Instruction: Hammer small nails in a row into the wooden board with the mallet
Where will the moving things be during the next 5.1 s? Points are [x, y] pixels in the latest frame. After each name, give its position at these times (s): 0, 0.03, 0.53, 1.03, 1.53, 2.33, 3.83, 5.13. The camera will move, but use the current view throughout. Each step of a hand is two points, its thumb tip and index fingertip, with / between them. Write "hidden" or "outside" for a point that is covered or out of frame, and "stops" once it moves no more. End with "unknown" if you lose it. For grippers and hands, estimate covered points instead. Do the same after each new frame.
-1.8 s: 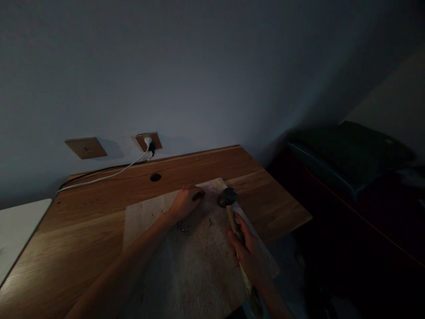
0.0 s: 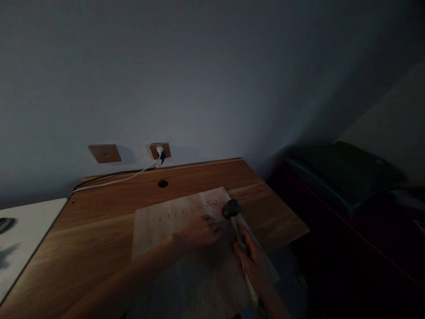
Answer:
black-headed mallet with wooden handle: [237, 229] [238, 230] [237, 229] [236, 230] [214, 219] [212, 221] [223, 234] [223, 233]
left hand: [216, 232]/[216, 235] [215, 230]/[215, 233] [198, 207]/[202, 204] [198, 208]/[201, 206] [196, 209]/[201, 198] [194, 209]/[201, 197] [184, 215]/[188, 213] [187, 209]/[192, 211]
right hand: [236, 240]/[238, 225] [236, 240]/[238, 225] [236, 238]/[238, 225] [234, 239]/[236, 225] [212, 230]/[212, 213] [210, 232]/[212, 216] [223, 244]/[224, 229] [222, 244]/[224, 229]

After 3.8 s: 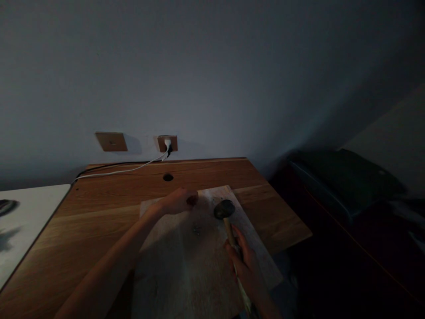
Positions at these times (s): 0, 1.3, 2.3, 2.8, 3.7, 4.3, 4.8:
black-headed mallet with wooden handle: [229, 231] [229, 231] [229, 231] [210, 220] [209, 220] [209, 221] [227, 238]
left hand: [190, 210]/[194, 208] [192, 205]/[198, 206] [193, 205]/[198, 200] [192, 205]/[199, 198] [191, 206]/[199, 196] [191, 206]/[199, 197] [192, 216]/[193, 213]
right hand: [229, 242]/[229, 227] [229, 242]/[230, 227] [228, 242]/[229, 226] [209, 231]/[210, 214] [208, 232]/[208, 213] [208, 232]/[207, 215] [229, 252]/[227, 234]

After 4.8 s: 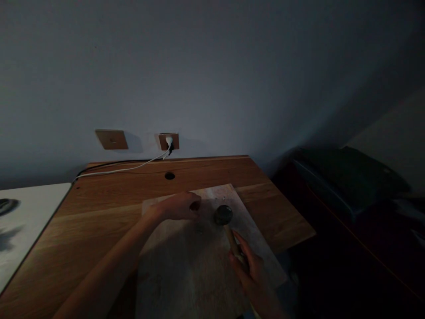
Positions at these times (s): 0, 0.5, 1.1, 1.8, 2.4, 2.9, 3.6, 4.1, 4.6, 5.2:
black-headed mallet with wooden handle: [230, 237] [234, 238] [233, 238] [233, 238] [233, 238] [231, 238] [202, 222] [202, 225] [209, 226] [232, 236]
left hand: [195, 216]/[196, 212] [191, 219]/[196, 221] [186, 205]/[191, 205] [186, 205]/[187, 204] [187, 206]/[189, 206] [188, 206]/[193, 203] [185, 207]/[195, 196] [185, 207]/[195, 196] [185, 206]/[195, 197] [203, 225]/[207, 222]
right hand: [233, 252]/[230, 233] [235, 253]/[233, 234] [235, 252]/[233, 233] [235, 253]/[234, 233] [235, 253]/[234, 234] [232, 252]/[230, 233] [202, 235]/[201, 216] [201, 238]/[200, 218] [209, 240]/[209, 221] [231, 249]/[231, 230]

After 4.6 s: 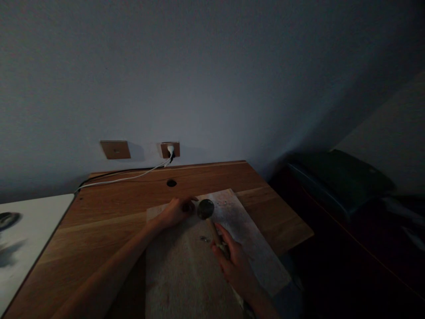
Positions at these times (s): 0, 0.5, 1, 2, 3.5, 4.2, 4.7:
black-headed mallet with wooden handle: [213, 230] [235, 239] [236, 239] [236, 239] [234, 238] [222, 234] [201, 227]
left hand: [188, 212]/[197, 202] [207, 229]/[211, 226] [217, 240]/[218, 242] [207, 228]/[210, 228] [185, 213]/[191, 211] [183, 214]/[189, 207] [182, 216]/[192, 203]
right hand: [214, 243]/[212, 225] [235, 252]/[234, 234] [236, 251]/[236, 234] [237, 250]/[234, 233] [235, 248]/[234, 234] [222, 246]/[222, 229] [201, 240]/[199, 221]

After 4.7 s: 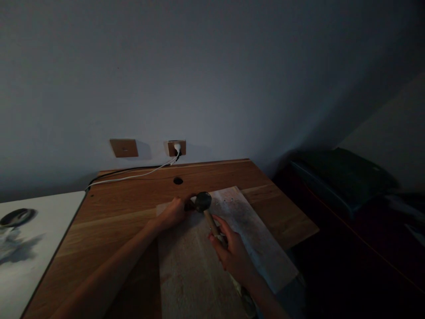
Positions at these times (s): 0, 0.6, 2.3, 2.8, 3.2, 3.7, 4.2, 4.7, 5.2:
black-headed mallet with wooden handle: [211, 222] [211, 224] hidden [233, 231] [233, 231] [233, 231] [222, 232] [202, 228] [202, 229]
left hand: [191, 212]/[200, 200] [190, 212]/[199, 200] [201, 223]/[204, 227] [186, 211]/[188, 218] [186, 211]/[190, 215] [187, 213]/[190, 211] [184, 213]/[192, 208] [183, 213]/[191, 203] [181, 213]/[191, 202]

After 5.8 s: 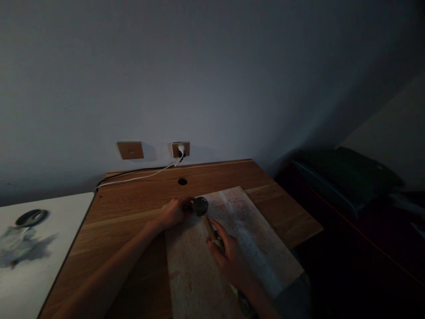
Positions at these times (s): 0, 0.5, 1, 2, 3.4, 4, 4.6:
black-headed mallet with wooden handle: [209, 229] [210, 229] [217, 228] [236, 232] [215, 232] [205, 229] [252, 239]
left hand: [189, 213]/[196, 202] [188, 212]/[196, 203] [188, 212]/[197, 202] [191, 211]/[196, 211] [183, 216]/[189, 206] [180, 218]/[187, 198] [184, 210]/[185, 199]
right hand: [210, 240]/[207, 223] [210, 242]/[208, 223] [217, 240]/[215, 223] [236, 242]/[234, 226] [216, 245]/[213, 226] [204, 241]/[201, 222] [248, 244]/[242, 242]

